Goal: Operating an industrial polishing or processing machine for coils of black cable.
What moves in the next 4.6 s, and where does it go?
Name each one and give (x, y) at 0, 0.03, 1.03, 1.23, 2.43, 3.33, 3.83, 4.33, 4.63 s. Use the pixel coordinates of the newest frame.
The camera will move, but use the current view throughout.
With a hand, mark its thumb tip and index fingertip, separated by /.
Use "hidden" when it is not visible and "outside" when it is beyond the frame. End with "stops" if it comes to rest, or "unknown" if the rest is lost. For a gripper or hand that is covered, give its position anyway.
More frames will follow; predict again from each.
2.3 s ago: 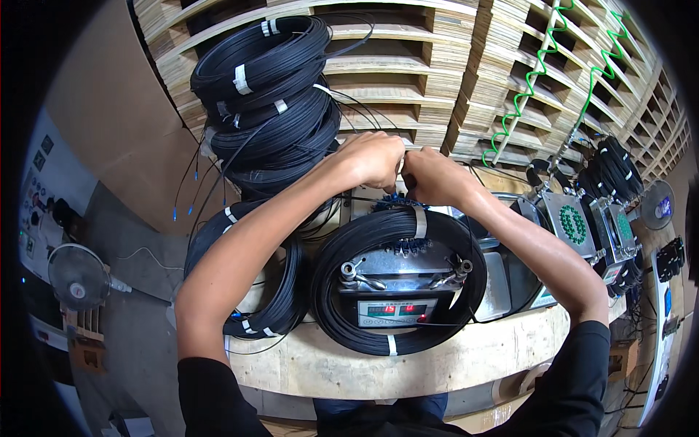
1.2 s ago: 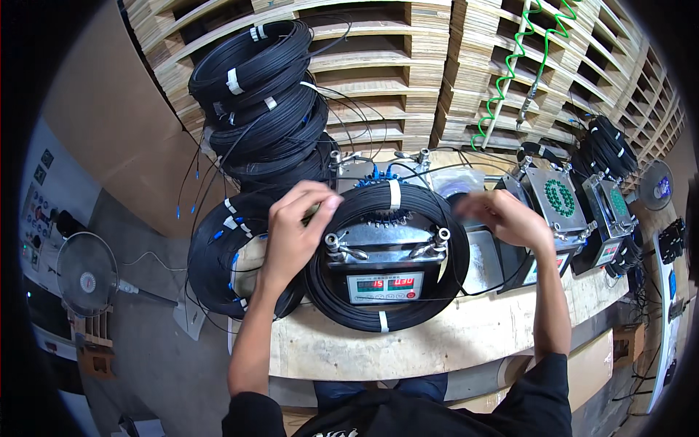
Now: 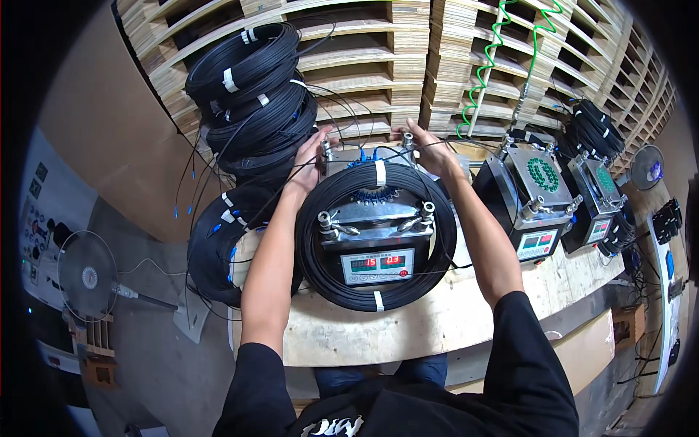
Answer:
metal clamp lever: (343, 228) (343, 228) (343, 228) (343, 228) (343, 228) (343, 228) (331, 235) (321, 232) (320, 230)
metal clamp lever: (411, 223) (411, 223) (411, 223) (411, 223) (411, 223) (411, 223) (425, 225) (421, 222) (419, 221)
metal clamp lever: (406, 141) (412, 140) (420, 139) (413, 139) (422, 138) (428, 135) (420, 139) stops
left hand: (323, 132)/(332, 127) (326, 130)/(335, 125) (336, 129)/(344, 124) (330, 130)/(339, 125) (318, 130)/(324, 130) (322, 170)/(316, 155) (349, 236)/(336, 232) (323, 238)/(315, 227) (325, 238)/(317, 228)
right hand: (406, 121)/(396, 133) (409, 121)/(400, 132) (424, 121)/(424, 136) (415, 121)/(418, 135) (425, 123)/(426, 135) (436, 138)/(433, 138) (440, 226)/(436, 205) (434, 234)/(431, 211) (433, 235)/(430, 211)

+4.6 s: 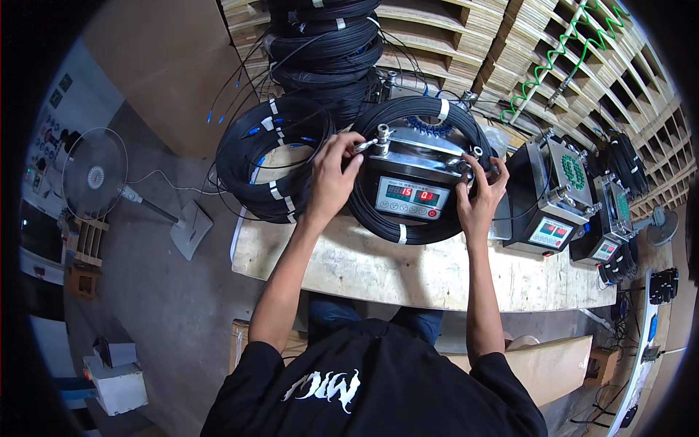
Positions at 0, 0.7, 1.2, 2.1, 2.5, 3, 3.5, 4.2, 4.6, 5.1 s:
metal clamp lever: (459, 162) (479, 170) (480, 167) (484, 172) stops
left hand: (367, 154)/(362, 143) (362, 146)/(359, 146) (361, 147)/(358, 147) (362, 145)/(358, 144) (363, 146)/(360, 144) (361, 144)/(360, 143) (361, 145)/(356, 140) (381, 72)/(380, 82) (371, 73)/(372, 72) (337, 149)/(344, 144)
right hand: (464, 182)/(468, 158) (482, 175)/(488, 175) (487, 168)/(493, 163) (422, 243)/(429, 219) (425, 241)/(428, 233) (459, 204)/(465, 195) (490, 164)/(486, 177) (473, 93)/(470, 100) (472, 88)/(470, 98) (508, 188)/(504, 174)

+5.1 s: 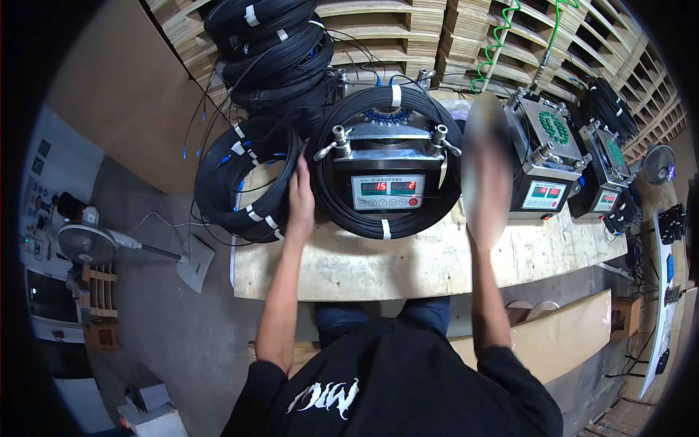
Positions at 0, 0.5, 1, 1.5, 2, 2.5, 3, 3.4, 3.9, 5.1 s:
left hand: (303, 161)/(311, 153) (291, 172)/(299, 166) (323, 98)/(339, 99) (341, 98)/(350, 88) (333, 90)/(342, 87) (337, 90)/(355, 92) (352, 88)/(362, 93) (331, 90)/(343, 87) (325, 89)/(333, 80) (332, 89)/(335, 71)
right hand: (485, 160)/(478, 147) (463, 200)/(450, 198) (478, 192)/(478, 214) (462, 119)/(447, 124) (437, 79)/(424, 84) (425, 76)/(420, 89) (424, 72)/(421, 83) (433, 71)/(418, 87) (445, 66)/(435, 74) (447, 62)/(430, 64)

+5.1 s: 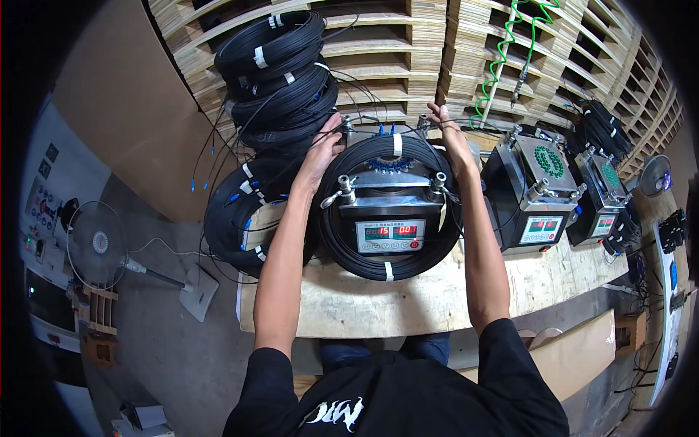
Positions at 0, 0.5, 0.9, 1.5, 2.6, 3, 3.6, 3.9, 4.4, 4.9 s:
left hand: (335, 135)/(338, 116) (338, 134)/(333, 113) (337, 132)/(335, 114) (338, 133)/(331, 111) (330, 135)/(320, 118) (337, 135)/(326, 113) (333, 133)/(321, 116) (332, 134)/(321, 117) (336, 134)/(328, 117) (331, 135)/(328, 122)
right hand: (444, 106)/(428, 107) (439, 107)/(424, 107) (439, 110)/(424, 110) (439, 110)/(435, 110) (432, 111)/(432, 108) (442, 110)/(444, 108) (439, 112)/(441, 111) (430, 113)/(439, 107) stops

